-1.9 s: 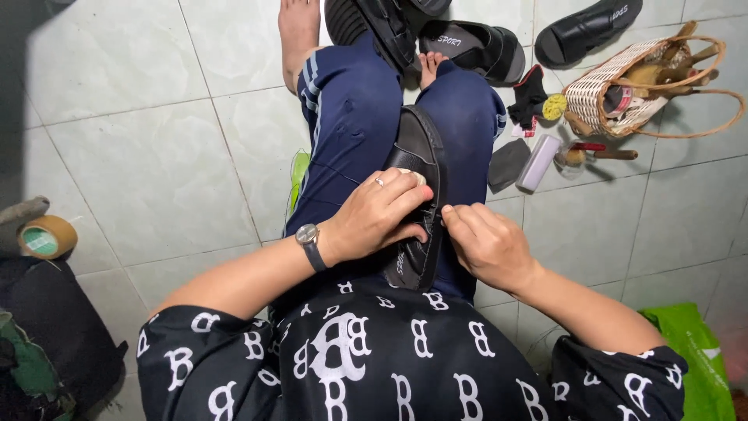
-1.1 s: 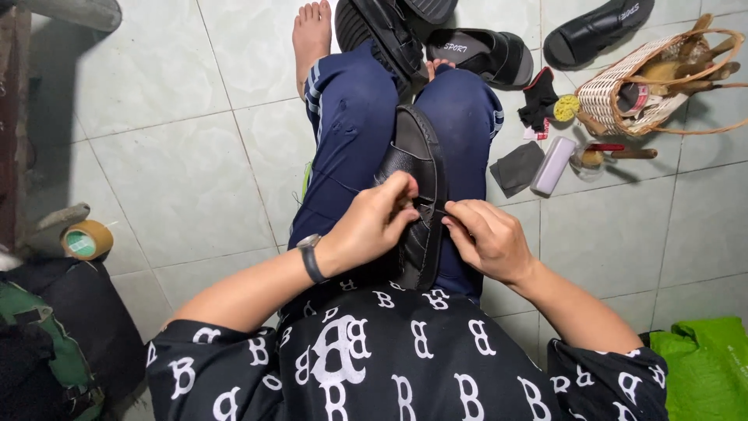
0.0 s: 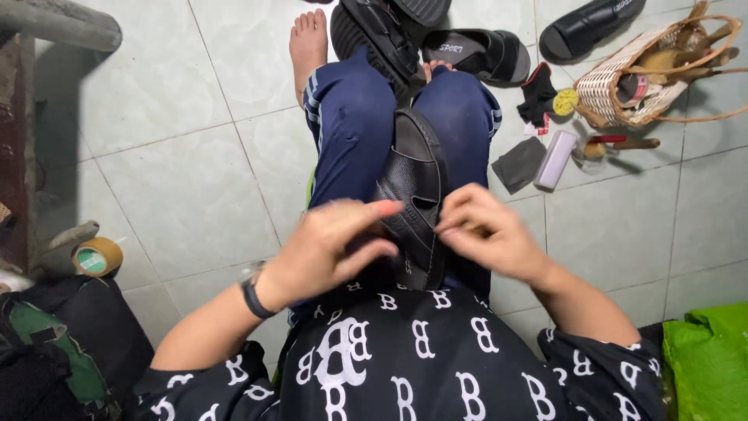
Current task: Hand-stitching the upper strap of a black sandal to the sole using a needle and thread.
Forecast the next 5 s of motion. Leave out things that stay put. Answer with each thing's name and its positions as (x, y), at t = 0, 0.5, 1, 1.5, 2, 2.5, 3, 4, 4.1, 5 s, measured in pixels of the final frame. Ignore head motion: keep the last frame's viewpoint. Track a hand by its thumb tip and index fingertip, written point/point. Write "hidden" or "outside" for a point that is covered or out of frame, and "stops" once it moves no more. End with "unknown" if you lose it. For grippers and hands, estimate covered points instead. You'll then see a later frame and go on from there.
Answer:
wooden-handled stitching awl: hidden hidden hidden (489, 225) (493, 222) (497, 220) (500, 217) (454, 209) (455, 209) (639, 219)
thin dark stitching thread: hidden hidden hidden (269, 181) (300, 171) (265, 189) (323, 195) (284, 181) (286, 182) (430, 196)
left hand: (393, 250)/(398, 207) (249, 140)/(245, 92) (415, 240)/(418, 248) (390, 219)/(392, 216) (429, 236)/(423, 190) (436, 234)/(433, 177) (241, 194)/(237, 167) (409, 220)/(422, 216) (413, 214)/(422, 204) (392, 281)/(401, 204)
right hand: (445, 237)/(443, 235) (708, 157)/(703, 137) (453, 215)/(438, 192) (475, 241)/(462, 220) (478, 213)/(448, 199) (466, 210)/(450, 197) (671, 219)/(649, 211) (458, 210)/(442, 194) (456, 213)/(444, 197) (443, 232)/(422, 219)

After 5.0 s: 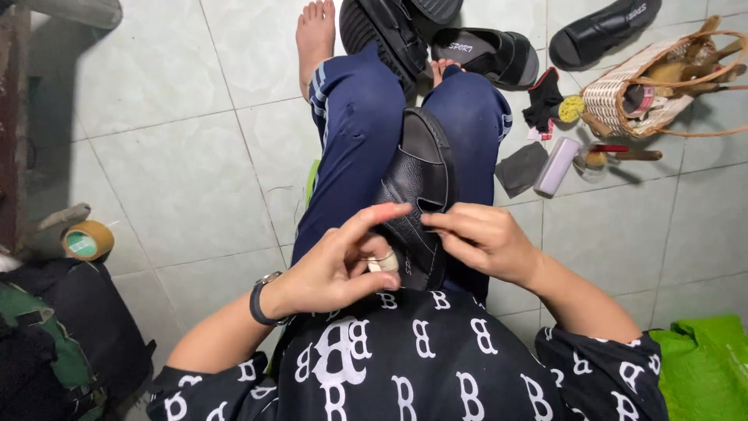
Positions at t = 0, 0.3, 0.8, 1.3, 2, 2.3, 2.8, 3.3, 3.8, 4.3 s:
wooden-handled stitching awl: (643, 231) (732, 240) (489, 223) (475, 220) (486, 212) (491, 209) (485, 201) (479, 193) (473, 194) (467, 194)
thin dark stitching thread: (442, 202) (506, 211) hidden hidden hidden hidden hidden hidden hidden hidden
left hand: (394, 284)/(407, 205) (279, 168)/(298, 167) (379, 216)/(366, 215) (397, 154)/(401, 167) (413, 223)/(418, 157) (439, 233)/(437, 151) (455, 228)/(458, 152) (177, 168)/(178, 146) (433, 230)/(429, 224) (429, 206)/(429, 186)
right hand: (446, 235)/(426, 221) (653, 237)/(661, 231) (474, 223)/(467, 191) (462, 203)/(445, 183) (486, 210)/(459, 192) (489, 206)/(456, 192) (478, 204)/(462, 187) (484, 201)/(466, 182) (467, 192)/(452, 179) (465, 187)/(443, 175)

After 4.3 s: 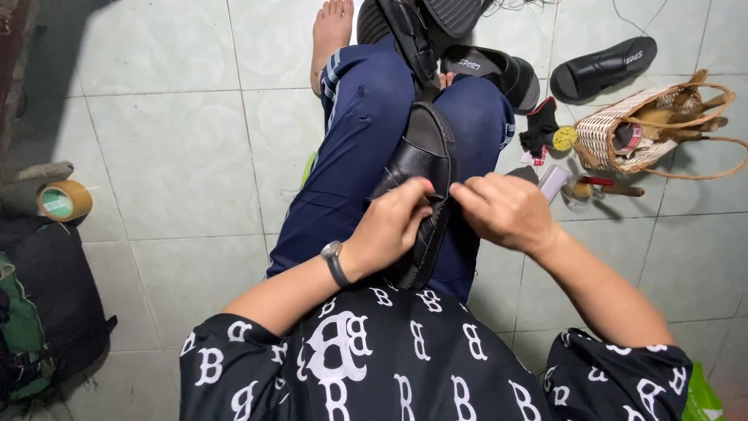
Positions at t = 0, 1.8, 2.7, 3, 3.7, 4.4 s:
black leather slide sandal: (422, 193) (426, 201) (427, 202) (429, 205) (435, 206) (424, 198)
wooden-handled stitching awl: (467, 202) hidden (480, 221) (503, 217) (527, 214) hidden
left hand: (431, 210)/(434, 190) (256, 146)/(273, 102) (372, 136)/(377, 159) (375, 153)/(375, 109) (453, 229)/(461, 166) (428, 239)/(433, 237)
right hand: (467, 194)/(449, 180) (716, 187)/(708, 188) (467, 209)/(461, 179) (491, 218)/(470, 196) (485, 210)/(456, 191) (464, 210)/(445, 189)

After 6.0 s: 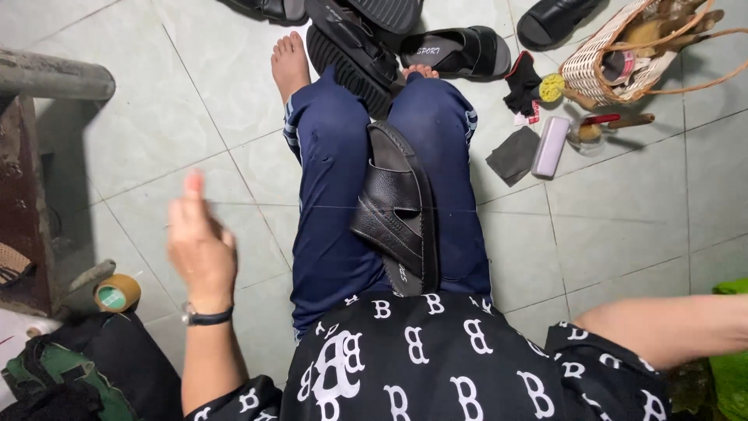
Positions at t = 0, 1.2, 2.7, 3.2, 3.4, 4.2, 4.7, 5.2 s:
wooden-handled stitching awl: hidden (471, 204) (473, 211) (448, 206) (446, 205) hidden hidden hidden
thin dark stitching thread: (450, 209) (490, 187) hidden hidden hidden hidden hidden hidden
left hand: (225, 228)/(219, 177) (412, 229)/(407, 164) (371, 234)/(364, 211) (398, 250)/(405, 242) (394, 229)/(401, 217) (401, 227)/(398, 230) (414, 214)/(413, 215) (404, 232)/(403, 227)
right hand: (734, 288)/(746, 262) (456, 208)/(434, 196) (582, 107)/(560, 64) (436, 203)/(426, 192) (431, 203)/(428, 194) (442, 193)/(414, 188) (437, 193)/(423, 188) (442, 187)/(417, 188)

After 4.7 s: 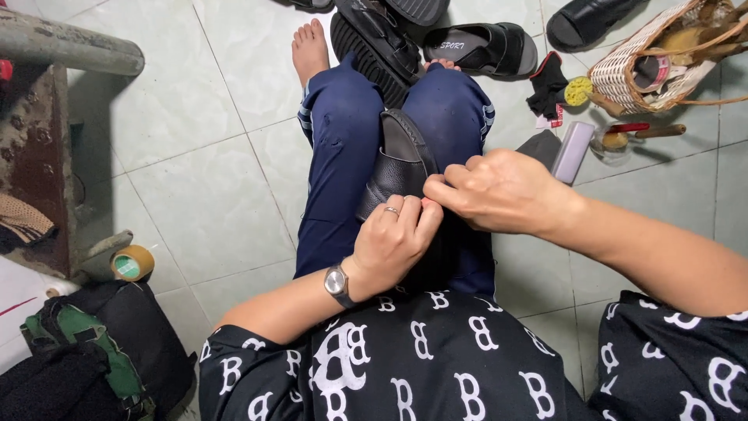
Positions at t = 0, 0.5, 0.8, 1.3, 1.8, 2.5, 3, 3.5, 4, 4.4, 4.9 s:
black leather slide sandal: (403, 192) (404, 195) (400, 196) (399, 189) (388, 188) (412, 197) stops
wooden-handled stitching awl: hidden hidden hidden (443, 179) hidden hidden hidden hidden (470, 202) (455, 206) (474, 193)
thin dark stitching thread: hidden hidden hidden hidden hidden (456, 201) (447, 198) (336, 199) (455, 197) hidden hidden
left hand: (428, 204)/(427, 205) (417, 222)/(416, 216) (401, 216)/(390, 205) (398, 206)/(390, 186) (404, 211)/(401, 214) (378, 230)/(377, 212) (381, 227)/(385, 216) (233, 215)/(231, 190) (380, 251)/(378, 259) (357, 215)/(363, 228) (428, 220)/(409, 153)
right hand: (454, 184)/(439, 179) (459, 178)/(433, 178) (448, 181)/(426, 175) (440, 176)/(436, 174) (439, 177)/(415, 172) (475, 256)/(468, 264) (458, 202)/(455, 196) (721, 135)/(707, 118) (459, 190)/(445, 168) (443, 188)/(424, 164) (473, 190)/(440, 179)

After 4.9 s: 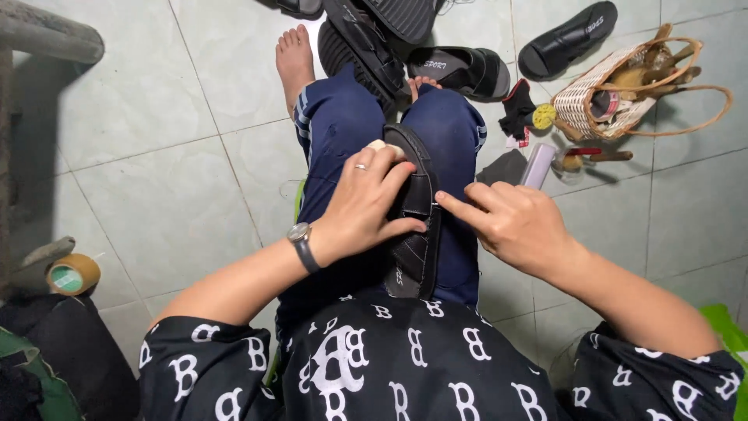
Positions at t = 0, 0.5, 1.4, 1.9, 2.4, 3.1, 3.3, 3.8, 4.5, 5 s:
wooden-handled stitching awl: (473, 208) (484, 209) hidden hidden (455, 245) (604, 248) (629, 248) hidden hidden (478, 223)
thin dark stitching thread: hidden hidden hidden hidden (426, 234) (494, 245) (574, 238) (535, 230) (448, 210) (442, 204)
left hand: (427, 232)/(413, 165) (434, 225)/(420, 180) (399, 210)/(396, 199) (407, 225)/(400, 199) (392, 251)/(398, 225) (431, 192)/(408, 187) (434, 180)/(397, 196) (444, 133)/(413, 173) (441, 208)/(387, 198) (357, 117)/(351, 116)
right hand: (472, 206)/(441, 192) (441, 213)/(431, 201) (437, 198)/(419, 186) (461, 195)/(434, 186) (457, 248)/(434, 240) (543, 258)/(534, 275) (610, 243)/(617, 243) (426, 231)/(424, 201) (437, 259)/(428, 243) (460, 216)/(456, 208)

